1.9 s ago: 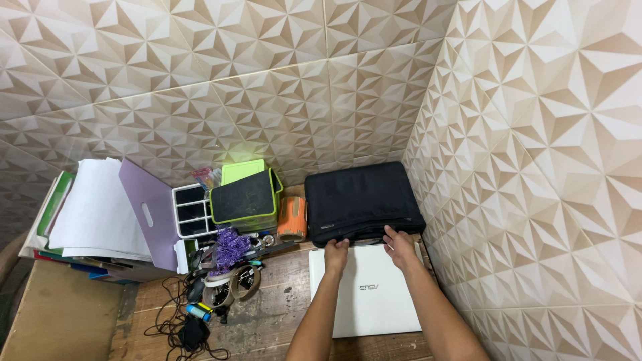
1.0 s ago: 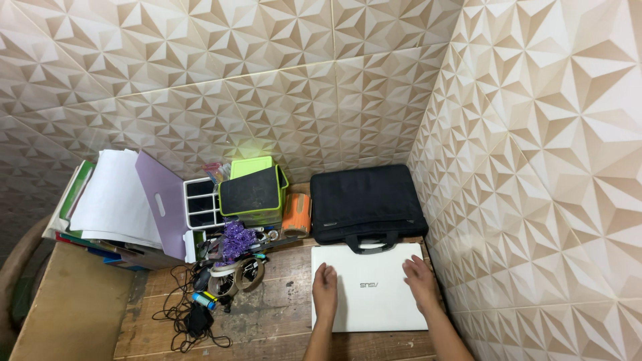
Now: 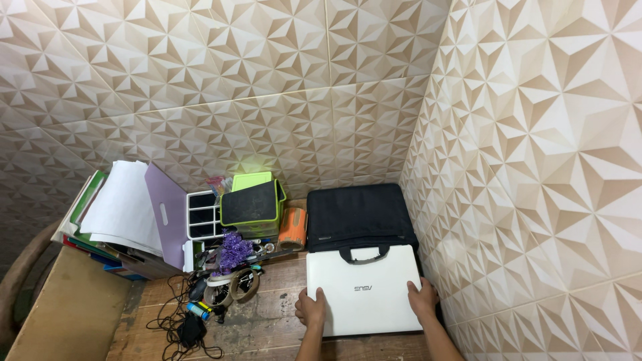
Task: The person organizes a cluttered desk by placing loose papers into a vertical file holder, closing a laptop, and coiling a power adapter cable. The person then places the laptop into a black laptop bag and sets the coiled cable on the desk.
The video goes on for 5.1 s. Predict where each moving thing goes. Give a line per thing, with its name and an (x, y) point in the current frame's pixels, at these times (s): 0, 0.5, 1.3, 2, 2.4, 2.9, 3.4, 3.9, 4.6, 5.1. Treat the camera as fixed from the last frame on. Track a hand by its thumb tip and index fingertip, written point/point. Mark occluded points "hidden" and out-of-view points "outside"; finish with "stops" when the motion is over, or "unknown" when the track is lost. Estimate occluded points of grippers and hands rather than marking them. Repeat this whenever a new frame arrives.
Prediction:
left hand: (321, 288)/(305, 288) (325, 289)/(307, 288) (328, 273)/(308, 263) (380, 342)/(378, 305) (339, 272)/(319, 259) (323, 255)/(311, 251) (322, 250)/(316, 244) (327, 252)/(320, 252) (326, 250)/(311, 244) (326, 253)/(320, 253)
right hand: (407, 279)/(421, 274) (407, 281)/(422, 274) (367, 239)/(370, 250) (372, 241)/(369, 244) (381, 254)/(390, 257) (387, 255)/(414, 247) (404, 254)/(416, 237) (402, 250)/(418, 233) (402, 246)/(421, 234) (396, 238)/(416, 238)

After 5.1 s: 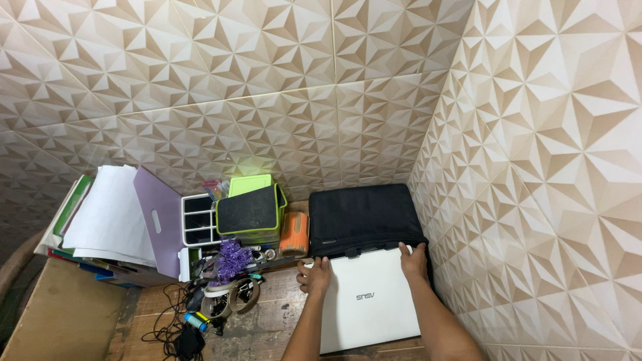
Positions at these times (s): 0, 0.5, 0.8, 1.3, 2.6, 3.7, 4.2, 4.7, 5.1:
white ASUS laptop: (365, 298) (368, 299) (367, 298) (369, 290) (378, 287) (375, 284) (370, 280) (366, 271) (362, 268)
left hand: (327, 259)/(321, 259) (328, 271)/(313, 257) (329, 282)/(304, 278) (327, 273)/(312, 270) (337, 273)/(318, 255) (399, 329)/(400, 294) (398, 322)/(390, 289) (409, 247)/(413, 231) (404, 231)/(410, 225)
right hand: (401, 244)/(421, 244) (400, 259)/(425, 245) (401, 271)/(424, 266) (403, 259)/(421, 255) (338, 246)/(339, 242) (391, 258)/(392, 251) (402, 266)/(413, 254) (408, 275)/(429, 266) (406, 271)/(426, 262)

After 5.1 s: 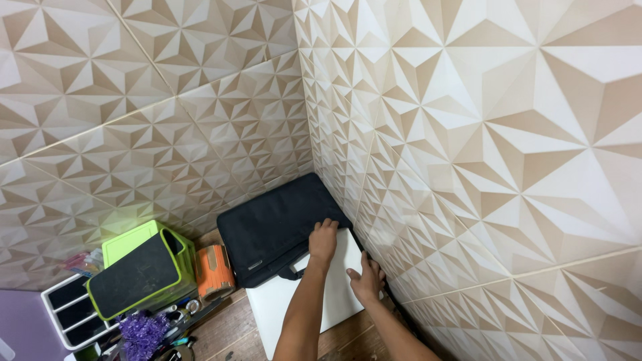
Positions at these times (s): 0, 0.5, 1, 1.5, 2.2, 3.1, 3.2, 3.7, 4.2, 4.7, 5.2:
white ASUS laptop: (304, 288) (306, 295) (320, 296) (314, 287) (301, 287) (321, 290) (319, 283) (338, 259) hidden hidden hidden
black laptop bag: (281, 227) (281, 241) (284, 236) (284, 238) (283, 234) (282, 249) (282, 247) (278, 242) (285, 242) (279, 245) (283, 254)
left hand: (332, 232)/(336, 224) (321, 275)/(320, 257) (250, 303)/(250, 288) (256, 305)/(253, 291) (328, 252)/(333, 241) (255, 310)/(258, 295) (256, 309)/(259, 295) (276, 306)/(273, 281) (298, 274)/(300, 265) (296, 288)/(290, 274) (285, 326)/(271, 314)
right hand: (348, 272)/(364, 253) (338, 277)/(346, 254) (308, 360)/(293, 323) (292, 333)/(281, 303) (355, 293)/(345, 275) (308, 311)/(290, 282) (305, 307)/(291, 281) (317, 279)/(295, 264) (342, 268)/(318, 254) (334, 266)/(323, 253) (336, 296)/(322, 269)

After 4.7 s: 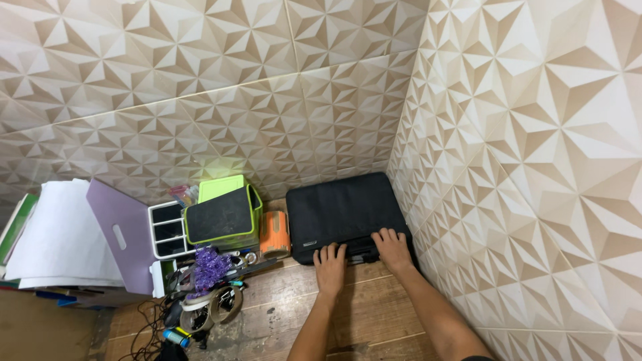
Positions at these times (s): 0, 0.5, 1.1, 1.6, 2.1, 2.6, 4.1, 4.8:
black power adapter with cable: (173, 354) (173, 354) (173, 354) (173, 354) outside outside outside outside
left hand: (345, 260)/(343, 246) (330, 287)/(321, 273) (277, 347)/(261, 332) outside/(201, 360) outside/(201, 360) outside outside outside
right hand: (383, 253)/(375, 239) (379, 278)/(373, 251) (296, 349)/(293, 342) outside/(224, 348) (207, 354)/(222, 328) (205, 346)/(219, 328) outside (203, 358)/(204, 346)

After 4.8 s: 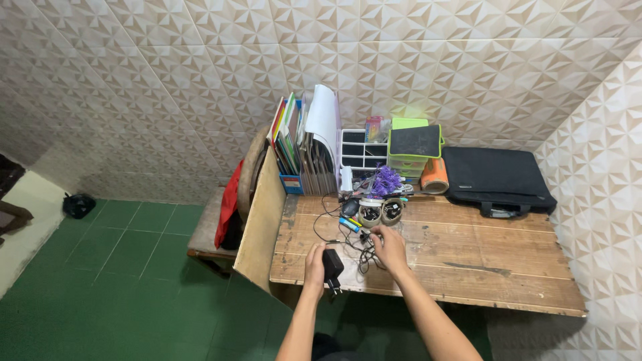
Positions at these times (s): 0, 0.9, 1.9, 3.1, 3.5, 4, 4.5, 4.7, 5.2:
black power adapter with cable: (332, 266) (310, 239) (338, 224) (333, 205) (319, 204) (347, 244) (319, 197) (317, 192) (323, 192)
left hand: (321, 246)/(328, 252) (331, 246)/(322, 237) (330, 226)/(343, 214) (317, 206)/(331, 201) (328, 208)/(316, 207) (342, 230)/(354, 233) (304, 203)/(325, 196) (303, 198)/(310, 194) (308, 198)/(326, 195)
right hand: (371, 236)/(373, 229) (335, 239)/(338, 237) (365, 220)/(360, 225) (345, 228)/(341, 234) (348, 237)/(350, 236) (362, 216)/(361, 221) (350, 238)/(348, 248) (357, 235)/(356, 250) (372, 224)/(372, 222)

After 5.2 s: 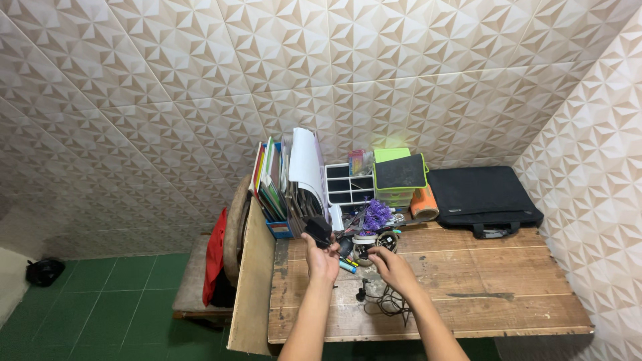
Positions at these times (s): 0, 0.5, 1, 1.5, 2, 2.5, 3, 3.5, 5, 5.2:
black power adapter with cable: (319, 232) (340, 232) (352, 250) (343, 250) (335, 240) (357, 269) (347, 254) (340, 238) (363, 265) (366, 265)
left hand: (302, 235)/(320, 229) (327, 232)/(334, 225) (359, 264)/(347, 235) (346, 251)/(337, 244) (320, 237)/(336, 235) (353, 256)/(360, 260) (353, 259)/(340, 249) (343, 238)/(333, 232) (357, 249)/(365, 253) (364, 256)/(365, 253)
right hand: (372, 257)/(371, 254) (361, 250)/(356, 251) (372, 241)/(371, 241) (354, 241)/(356, 241) (348, 258)/(348, 256) (364, 257)/(357, 247) (392, 239)/(379, 237) (356, 255)/(360, 249) (374, 249)/(368, 240) (372, 244)/(372, 238)

